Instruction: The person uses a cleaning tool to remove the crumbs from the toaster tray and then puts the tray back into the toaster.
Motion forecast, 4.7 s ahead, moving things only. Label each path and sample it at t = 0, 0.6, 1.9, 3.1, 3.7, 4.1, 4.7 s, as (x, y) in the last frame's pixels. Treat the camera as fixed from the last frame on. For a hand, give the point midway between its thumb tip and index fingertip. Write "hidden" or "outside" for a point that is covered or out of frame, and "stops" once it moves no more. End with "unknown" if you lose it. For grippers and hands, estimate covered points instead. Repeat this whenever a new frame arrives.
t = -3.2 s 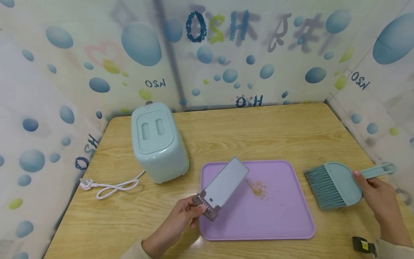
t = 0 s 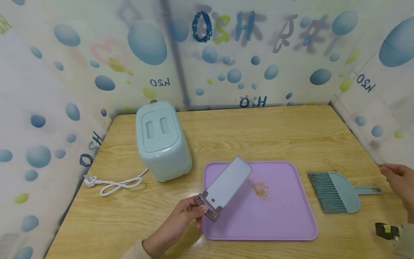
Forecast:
metal crumb tray with brown handle: (226, 186) (223, 186) (201, 193) (189, 198) (184, 199) (181, 201) (178, 204)
left hand: (205, 208) (203, 210) (185, 217) (173, 222) (169, 224) (167, 228) (164, 232)
right hand: (376, 164) (358, 143) (253, 122) (197, 134) (181, 139) (170, 143) (170, 143)

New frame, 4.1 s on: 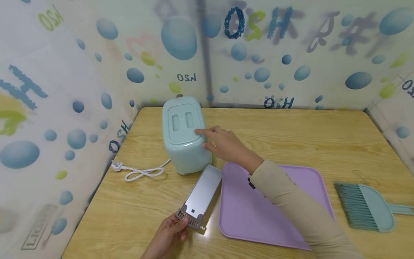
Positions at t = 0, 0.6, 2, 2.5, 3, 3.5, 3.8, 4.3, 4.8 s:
metal crumb tray with brown handle: (202, 196) (198, 199) (189, 196) (192, 195) (193, 196) (194, 195) (194, 194) (195, 190) (196, 186)
left hand: (187, 220) (184, 224) (181, 217) (189, 217) (190, 217) (191, 217) (191, 216) (193, 209) (196, 198)

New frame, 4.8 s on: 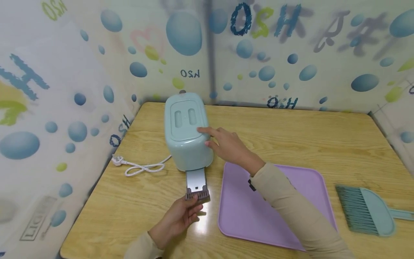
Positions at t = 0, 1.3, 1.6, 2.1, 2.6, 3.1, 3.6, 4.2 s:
metal crumb tray with brown handle: (197, 184) (196, 174) (197, 174) (196, 172) (196, 173) (196, 170) hidden hidden
left hand: (196, 196) (197, 177) (195, 184) (189, 187) (189, 185) (189, 182) (188, 181) unknown
right hand: (198, 137) (198, 137) (198, 136) (194, 140) (188, 141) stops

